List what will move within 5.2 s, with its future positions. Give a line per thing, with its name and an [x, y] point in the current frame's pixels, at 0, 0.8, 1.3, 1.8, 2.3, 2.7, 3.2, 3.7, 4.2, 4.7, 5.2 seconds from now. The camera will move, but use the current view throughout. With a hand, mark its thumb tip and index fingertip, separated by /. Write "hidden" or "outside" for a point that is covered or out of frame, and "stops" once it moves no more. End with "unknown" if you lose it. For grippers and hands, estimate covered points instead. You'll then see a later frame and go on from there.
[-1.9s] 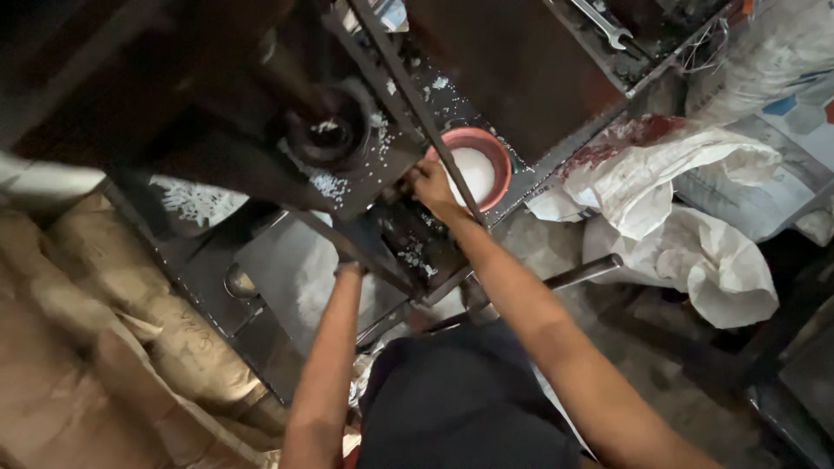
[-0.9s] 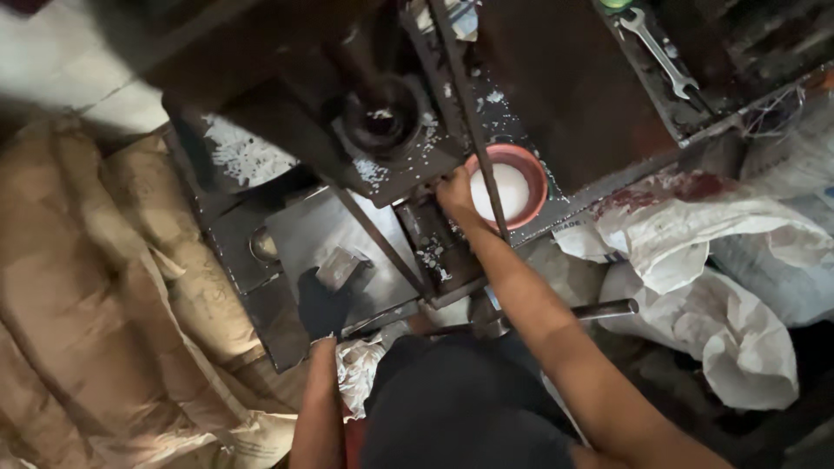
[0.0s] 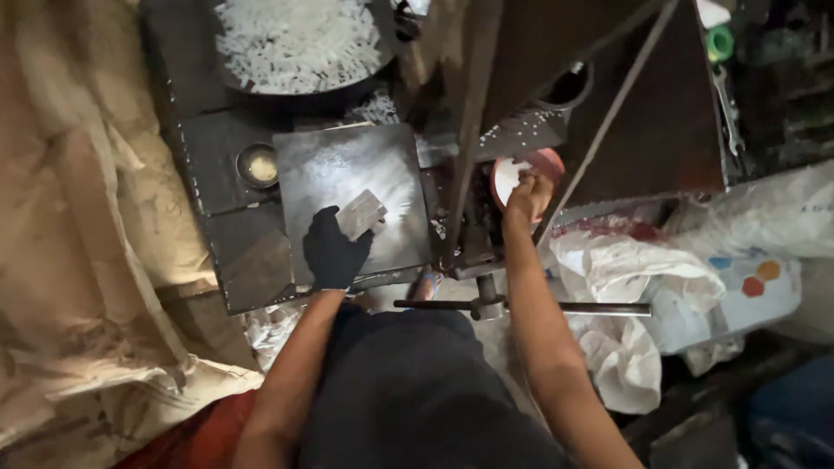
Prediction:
steel mold block with pins: [361, 214] [356, 219] [356, 219] [356, 219] [348, 212] [342, 207] [343, 218] [354, 219] [378, 199] [369, 204] [361, 208]
flat steel mold half: hidden [371, 231] [379, 247] [409, 203] hidden hidden hidden hidden hidden hidden hidden
left hand: [369, 230]/[338, 207] [319, 260]/[324, 257] [354, 290]/[347, 266] [420, 214]/[412, 187] [429, 169]/[422, 159] [366, 231]/[334, 187] [365, 246]/[322, 196] [375, 241]/[344, 197] [380, 230]/[380, 180] [405, 232]/[403, 180] [361, 234]/[356, 171]
right hand: [528, 168]/[520, 174] [356, 253]/[394, 208] [361, 267]/[394, 215] [488, 232]/[491, 223] [492, 227]/[496, 223] [421, 249]/[416, 248] [348, 202]/[357, 202] [507, 218]/[514, 208] [492, 224]/[495, 229] [494, 223]/[498, 228] [479, 238]/[482, 234]

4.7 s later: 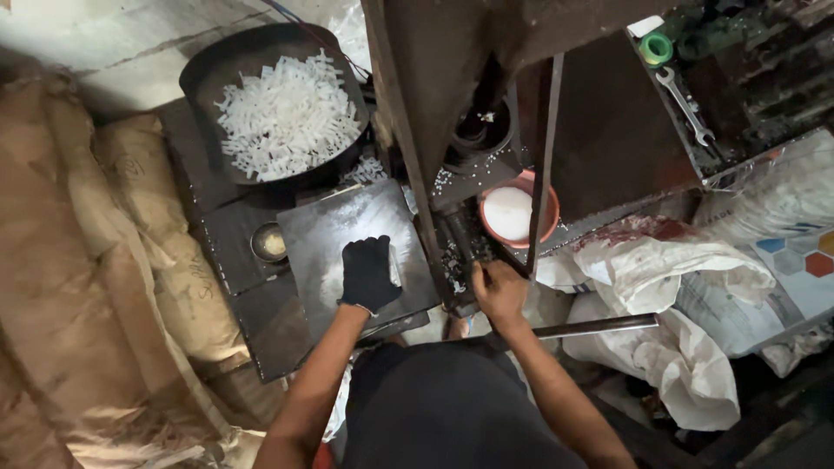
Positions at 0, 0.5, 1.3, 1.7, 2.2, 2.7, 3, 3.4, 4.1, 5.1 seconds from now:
steel mold block with pins: [357, 268] [353, 272] [349, 273] [341, 283] [331, 288] [334, 287] [337, 293] [356, 282] [356, 282] [352, 266]
small white molded plastic piece: hidden hidden [360, 284] [389, 298] hidden hidden hidden hidden hidden hidden
left hand: [398, 285]/[386, 239] [356, 296]/[341, 240] [325, 249]/[327, 255] [306, 288]/[307, 278] [356, 311]/[304, 292] [350, 300]/[322, 296] [347, 302]/[323, 301] [422, 289]/[414, 280] [404, 275]/[391, 265] [363, 289]/[334, 264]
right hand: [475, 262]/[481, 266] [464, 279]/[466, 275] [368, 287]/[365, 293] [398, 302]/[393, 308] [344, 272]/[320, 246] [338, 270]/[327, 263] [343, 282]/[331, 273] [465, 281]/[467, 277] [451, 297]/[447, 288] [431, 289]/[427, 283]

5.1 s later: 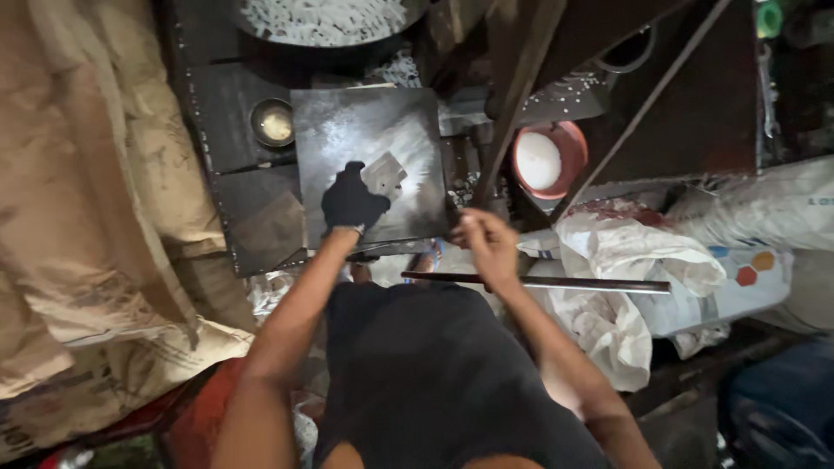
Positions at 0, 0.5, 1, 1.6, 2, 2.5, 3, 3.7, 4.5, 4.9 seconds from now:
steel mold block with pins: [382, 172] [452, 115] [474, 110] [468, 136] stops
steel T-bar clamp handle: [536, 281] [536, 281] [536, 281] [536, 281] [465, 306] [517, 285] [514, 282] [515, 297] stops
left hand: [388, 199]/[363, 163] [451, 138]/[432, 101] [473, 130]/[461, 109] [427, 143]/[429, 136] [395, 214]/[395, 211] [411, 306]/[407, 298] [385, 320]/[381, 309] [496, 203]/[498, 198] [494, 205]/[498, 212] [497, 206]/[498, 218]
right hand: [467, 218]/[462, 212] [518, 198]/[522, 195] [520, 197]/[520, 200] [541, 225]/[542, 222] [532, 274]/[534, 268] [611, 290]/[585, 282] [618, 252]/[610, 255] [828, 224]/outside outside outside

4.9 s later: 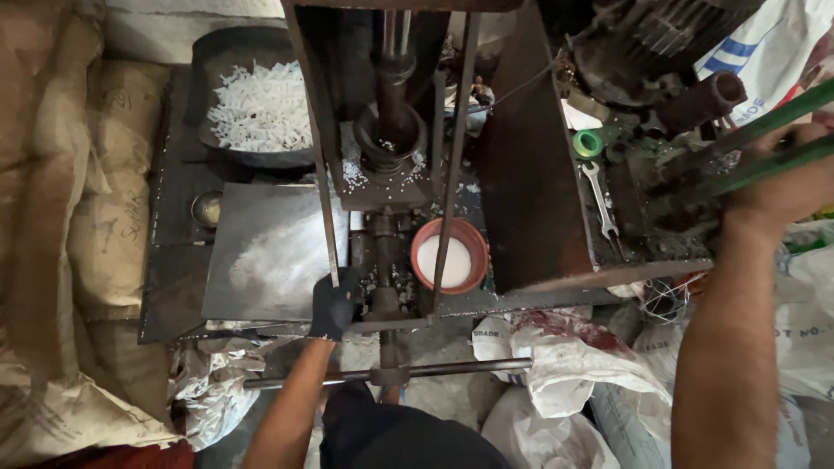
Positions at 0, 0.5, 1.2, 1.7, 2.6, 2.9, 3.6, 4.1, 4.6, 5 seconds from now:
steel T-bar clamp handle: [388, 374] [388, 374] [388, 374] [388, 374] [397, 367] [396, 365] [397, 358] [401, 361] [397, 363] [409, 358]
black-handled control lever: hidden hidden hidden [798, 230] [829, 252] hidden hidden hidden [814, 220] [814, 220]
handful of white plastic pellets: hidden hidden hidden hidden hidden hidden hidden [476, 252] [503, 187] [450, 92]
left hand: [356, 270]/[362, 282] [355, 269]/[362, 275] [355, 272]/[360, 277] [355, 271]/[360, 271] [306, 381]/[297, 378] [309, 376]/[300, 369] [308, 368]/[297, 362] [307, 364]/[303, 362] [313, 371]/[308, 367] [319, 362]/[313, 365]
right hand: [785, 131]/[780, 145] [794, 133]/[783, 135] [794, 129]/[786, 139] [789, 235]/[780, 259] [824, 238]/[809, 230] [824, 247]/[815, 249] [428, 256]/[428, 255] [475, 236]/[480, 242] [513, 153]/[511, 181] [494, 52]/[468, 67]

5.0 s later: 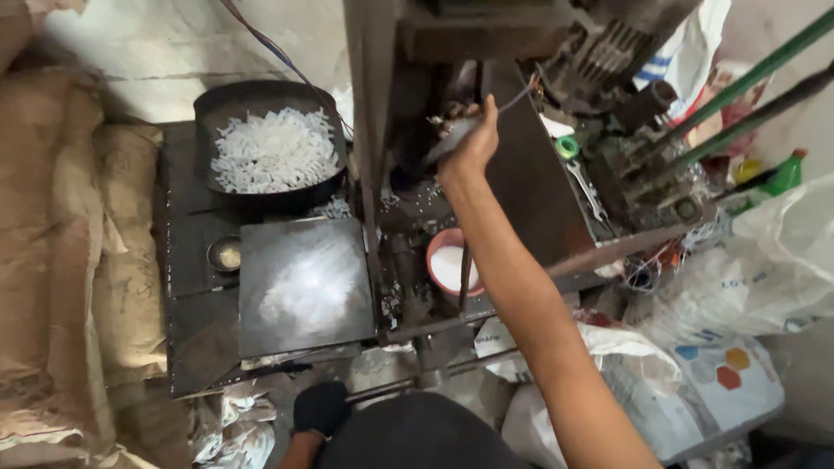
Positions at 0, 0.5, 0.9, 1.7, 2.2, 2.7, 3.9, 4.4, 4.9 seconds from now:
steel T-bar clamp handle: [431, 375] [432, 377] [426, 378] [421, 382] [417, 397] [415, 392] [400, 386] [444, 376] [460, 373]
left hand: [345, 396]/[339, 401] [343, 400]/[339, 402] [339, 399]/[335, 400] [340, 410]/[333, 407] [334, 426]/[327, 418] [337, 419]/[321, 417] [354, 377]/[350, 382] [295, 310]/[305, 312] [302, 312]/[309, 310]
right hand: [492, 96]/[473, 109] [486, 97]/[461, 91] [416, 125]/[443, 91] [766, 158]/[781, 141] [710, 134]/[710, 138] unknown

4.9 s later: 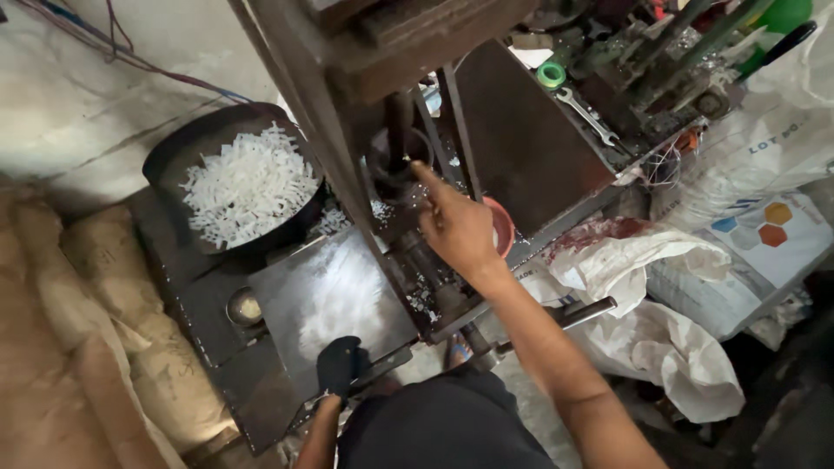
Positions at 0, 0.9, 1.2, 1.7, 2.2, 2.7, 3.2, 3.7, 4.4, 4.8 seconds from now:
steel mold block with pins: hidden hidden [361, 254] [340, 307] [334, 304] [319, 312] [314, 318] [314, 318] [321, 317] [329, 317]
flat steel mold half: hidden hidden hidden hidden hidden hidden hidden [341, 320] [333, 323] [356, 334]
left hand: [355, 346]/[359, 339] [377, 254]/[363, 248] [363, 272]/[341, 260] [352, 325]/[316, 311] [348, 318]/[315, 303] [343, 320]/[303, 318] [314, 360]/[318, 354] [330, 372]/[328, 361] [340, 366]/[331, 352] [359, 391]/[343, 365]
right hand: [431, 203]/[426, 169] [423, 223]/[420, 232] [421, 227]/[418, 229] [415, 229]/[413, 225] [465, 207]/[466, 208] [465, 206]/[467, 209] [364, 341]/[368, 315] [345, 330]/[354, 289] [318, 348]/[341, 284] [345, 362]/[358, 300]

